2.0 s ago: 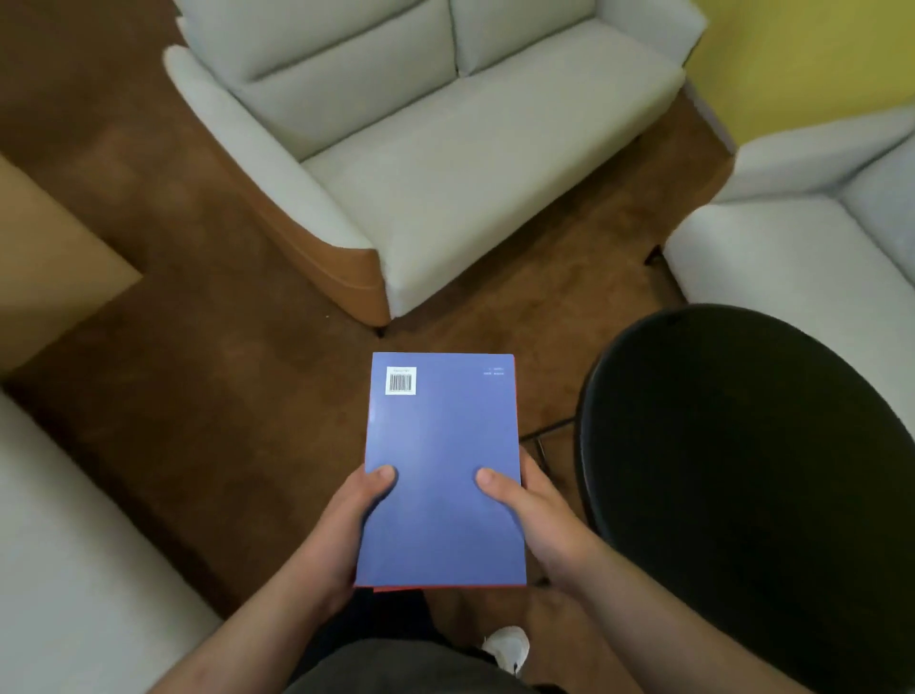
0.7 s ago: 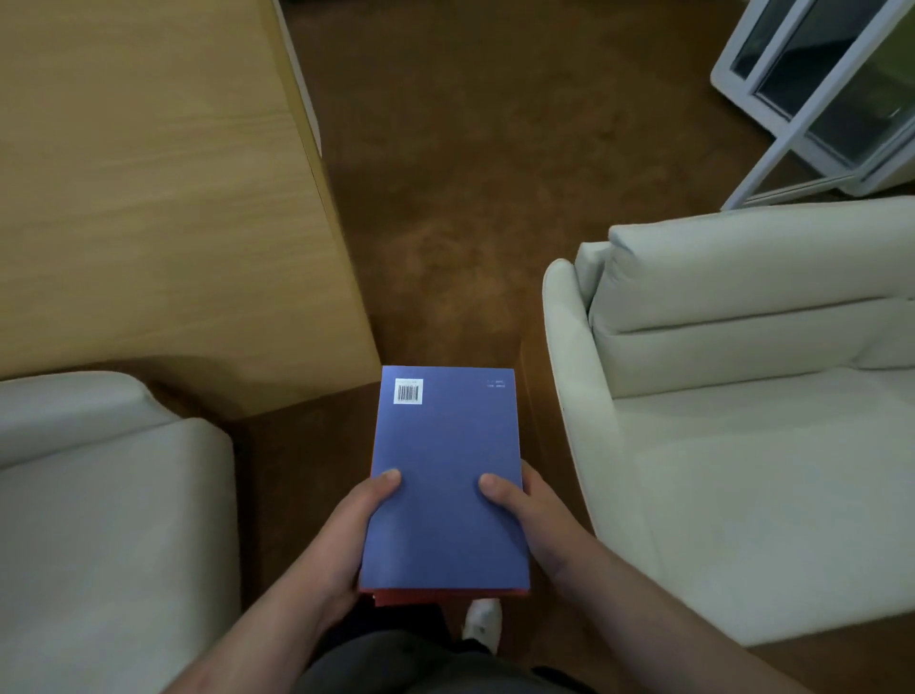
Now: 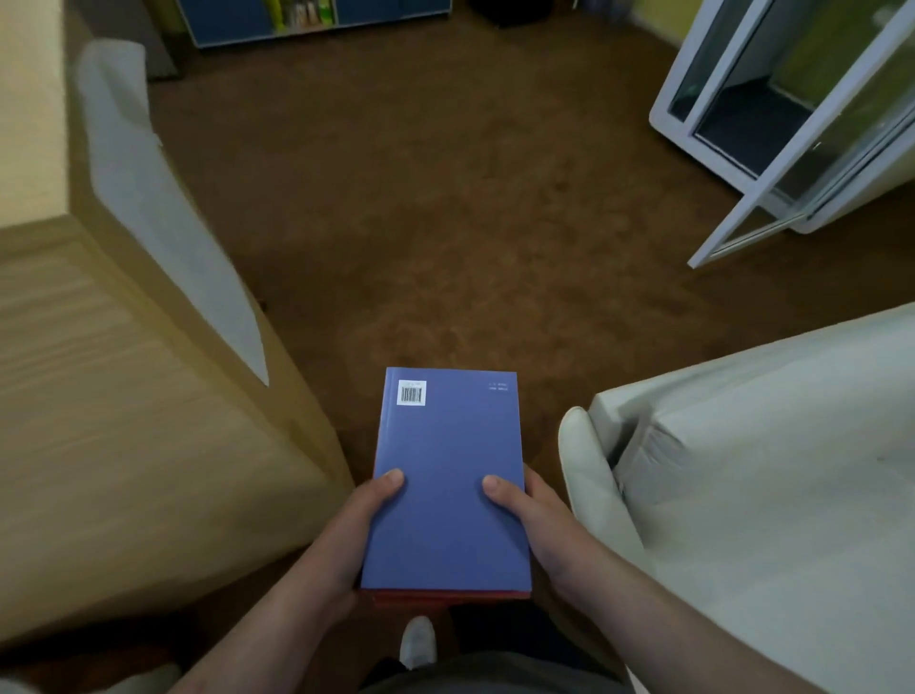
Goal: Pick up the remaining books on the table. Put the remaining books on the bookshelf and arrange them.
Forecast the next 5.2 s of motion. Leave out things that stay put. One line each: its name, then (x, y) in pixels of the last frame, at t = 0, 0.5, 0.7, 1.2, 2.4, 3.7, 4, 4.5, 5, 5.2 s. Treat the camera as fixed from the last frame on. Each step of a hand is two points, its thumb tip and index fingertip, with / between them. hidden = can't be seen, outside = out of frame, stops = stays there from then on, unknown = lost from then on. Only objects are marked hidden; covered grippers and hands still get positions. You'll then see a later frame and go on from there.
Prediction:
stack of books: (448, 484) (496, 293) (506, 247) (490, 179) (277, 76) outside outside outside outside outside
blue paperback book: (448, 478) (496, 290) (506, 244) (490, 177) (275, 76) outside outside outside outside outside
left hand: (409, 476)/(425, 480) (470, 280)/(483, 295) (484, 235)/(492, 255) (468, 169)/(483, 185) (260, 72)/(274, 88) (6, 214)/(6, 226) (28, 229)/(28, 244) outside/(21, 226) outside outside
right hand: (476, 476)/(476, 461) (517, 282)/(511, 286) (525, 230)/(519, 243) (507, 166)/(505, 179) (283, 59)/(278, 81) outside outside outside outside outside

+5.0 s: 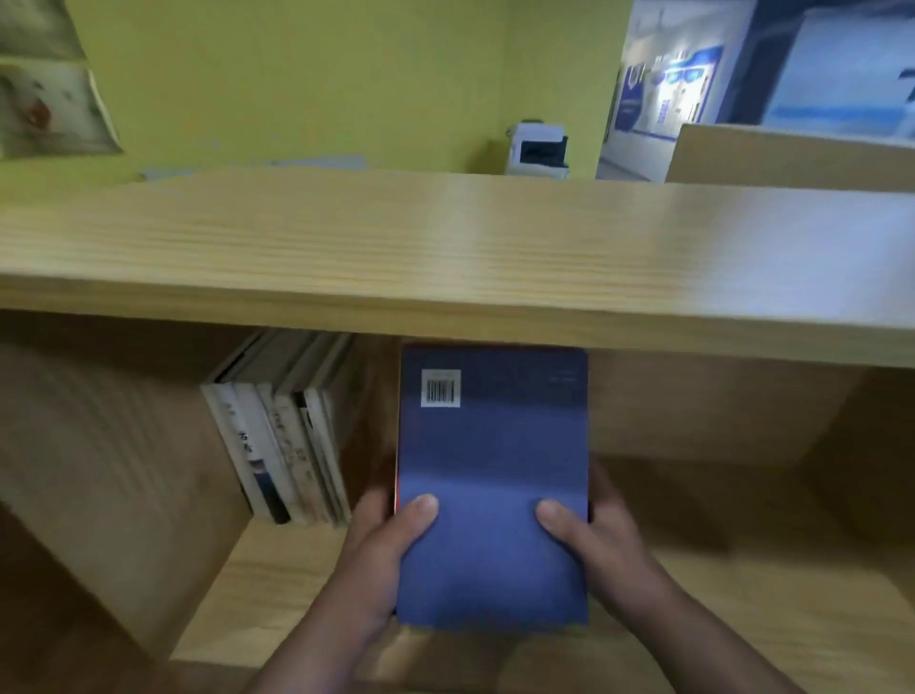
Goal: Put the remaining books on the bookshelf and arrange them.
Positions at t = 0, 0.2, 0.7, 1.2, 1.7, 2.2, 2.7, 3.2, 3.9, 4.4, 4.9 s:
stack of books: (493, 484) (493, 483) (538, 591) (524, 593) (519, 564) (526, 592) (480, 594) (430, 566) (385, 558) (396, 544) (398, 530)
blue paperback book: (493, 485) (494, 497) (539, 598) (527, 612) (487, 576) (480, 606) (423, 620) (366, 585) (325, 570) (337, 551) (341, 538)
dark book with straw-patterned cover: hidden hidden hidden hidden hidden (540, 510) (500, 517) (464, 501) (426, 487) (428, 481) (427, 470)
left hand: (464, 535)/(449, 492) (449, 507)/(443, 457) (491, 568)/(436, 465) (472, 552)/(447, 489) (426, 505)/(405, 476) (520, 576)/(426, 470) (471, 604)/(415, 492) (407, 534)/(388, 507) (395, 526)/(310, 480) (411, 554)/(376, 441) (406, 530)/(381, 434)
right hand: (533, 516)/(533, 460) (511, 500)/(524, 431) (531, 541)/(537, 454) (557, 515)/(532, 436) (542, 486)/(527, 451) (529, 540)/(522, 463) (482, 552)/(498, 450) (432, 560)/(472, 442) (405, 539)/(449, 421) (409, 532)/(438, 437) (409, 521)/(446, 433)

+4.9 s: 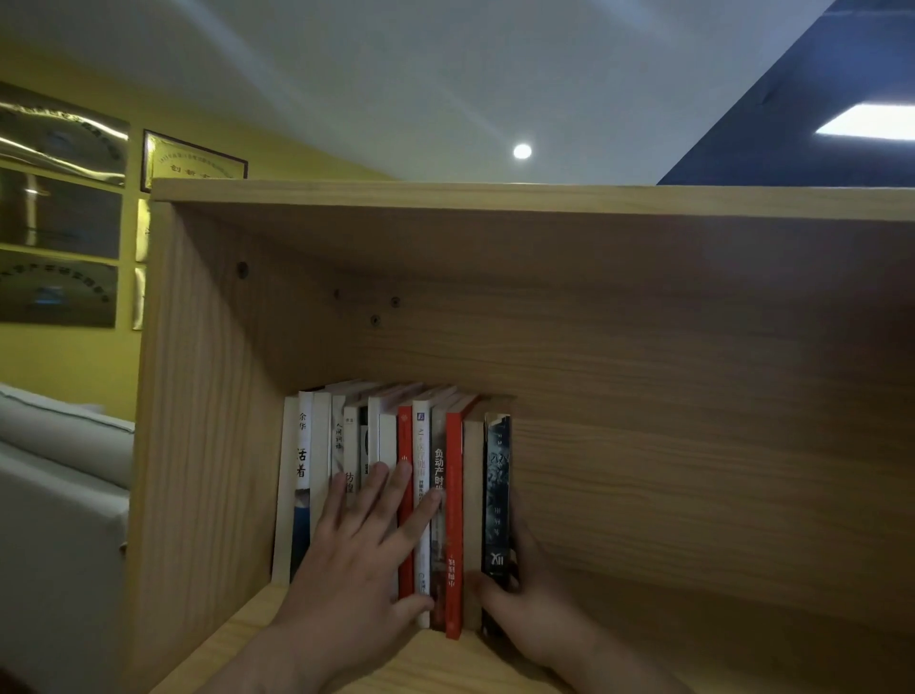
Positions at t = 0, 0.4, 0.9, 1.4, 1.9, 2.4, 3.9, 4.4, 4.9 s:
stack of books: (446, 522) (450, 527) (475, 543) stops
blue paperback book: (389, 508) (390, 516) (409, 463) stops
dark book with straw-patterned cover: (473, 522) (472, 523) (473, 529) (473, 529) (481, 530) (471, 540) (539, 541) (534, 528) (505, 544)
left hand: (438, 612)/(428, 481) (435, 613)/(424, 486) (483, 477)/(469, 392) (504, 448)/(477, 405) (519, 465)/(499, 404) (505, 501)/(471, 452) (481, 572)/(445, 503) (542, 448)/(508, 417) (411, 554)/(403, 483)
right hand: (450, 567)/(499, 467) (459, 569)/(497, 477) (488, 546)/(510, 488) (494, 542)/(509, 482) (497, 545)/(511, 488) (495, 543)/(505, 487) (641, 543)/(619, 534) (505, 617)/(547, 479) (474, 601)/(512, 496)

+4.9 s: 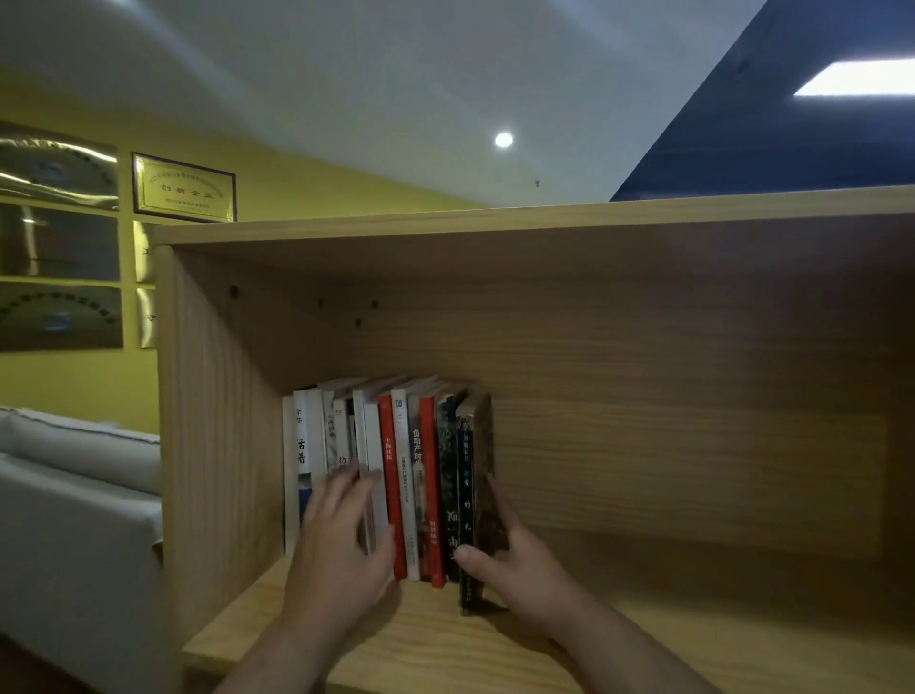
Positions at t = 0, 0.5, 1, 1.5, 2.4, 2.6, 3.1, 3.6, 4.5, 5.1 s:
blue paperback book: (376, 484) (376, 484) (377, 489) (379, 489) (338, 527) (318, 511) (530, 539) (548, 501) (483, 496) (486, 487)
dark book with straw-patterned cover: (475, 504) (471, 492) (460, 491) stops
left hand: (396, 518)/(386, 461) (403, 524)/(373, 456) (387, 423)/(377, 382) (388, 430)/(382, 387) (329, 516)/(323, 494) (312, 502)/(282, 486) (442, 536)/(446, 534) (468, 474)/(473, 467) (414, 527)/(407, 487) (400, 484)/(390, 459)
right hand: (448, 550)/(481, 465) (448, 529)/(478, 454) (455, 525)/(486, 460) (461, 521)/(487, 459) (454, 532)/(484, 460) (456, 524)/(473, 471) (550, 544)/(545, 518) (624, 505)/(645, 473) (457, 510)/(465, 471) (463, 516)/(482, 487)

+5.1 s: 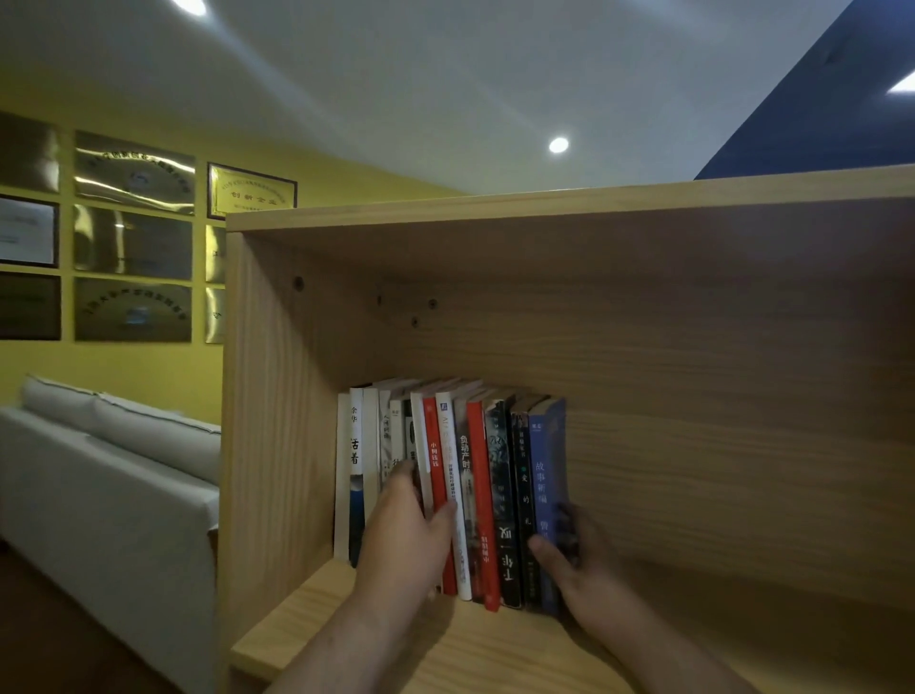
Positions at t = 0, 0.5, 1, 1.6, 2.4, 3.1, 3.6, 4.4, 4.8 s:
blue paperback book: (549, 505) (515, 507) stops
pink book with white band: (422, 479) (415, 510) (364, 539) (595, 545) (562, 509) (555, 507) (527, 504) stops
white book with scales drawing: (372, 458) (372, 458) (372, 458) (372, 458) (372, 458) (378, 494) (375, 492) (341, 522) (508, 641)
left hand: (457, 494)/(448, 466) (423, 513)/(419, 499) (308, 540)/(323, 520) (511, 538)/(491, 495) (462, 509)/(479, 532) (393, 442)/(390, 386) (378, 421)/(376, 381) (316, 502)/(316, 488) (413, 534)/(428, 491)
right hand: (526, 536)/(542, 504) (535, 535)/(542, 502) (539, 516)/(547, 501) (678, 514)/(657, 516) (546, 544)/(555, 491) (538, 543)/(558, 482) (541, 544)/(560, 486) (541, 546)/(561, 486) (617, 468)/(620, 398)

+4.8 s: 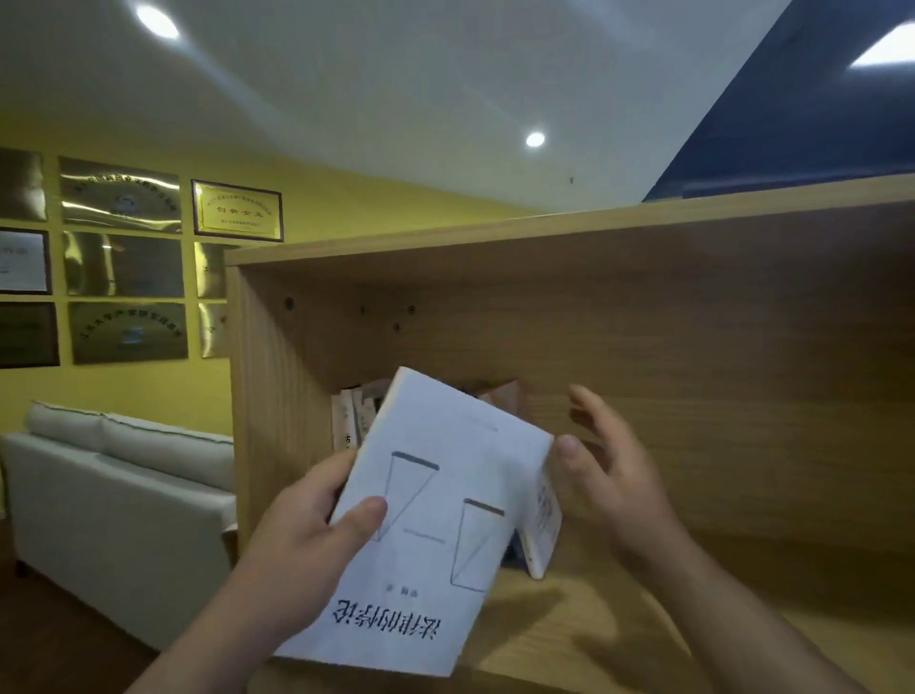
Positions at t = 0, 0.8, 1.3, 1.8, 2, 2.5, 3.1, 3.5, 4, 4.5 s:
white book with scales drawing: (422, 522) (545, 455) (530, 489) (524, 483) (508, 482) stops
orange and black book: (337, 425) (337, 425) (337, 425) (337, 425) (337, 425) (333, 463) (341, 459) (331, 478) (317, 481) (320, 515)
left hand: (389, 494)/(401, 463) (492, 424)/(500, 419) (483, 419)/(474, 430) (420, 484)/(410, 461) (404, 481)/(389, 455) (370, 428)/(362, 395) (342, 411)/(338, 401) (315, 418)/(310, 412) (322, 494)/(302, 480) (298, 516)/(281, 495)
right hand: (545, 435)/(558, 381) (567, 523)/(581, 464) (512, 523)/(529, 470) (506, 510)/(523, 464) (484, 508)/(511, 462) (480, 514)/(514, 460) (485, 513)/(516, 461) (482, 521)/(513, 459) (492, 538)/(515, 466) (505, 502)/(525, 460)

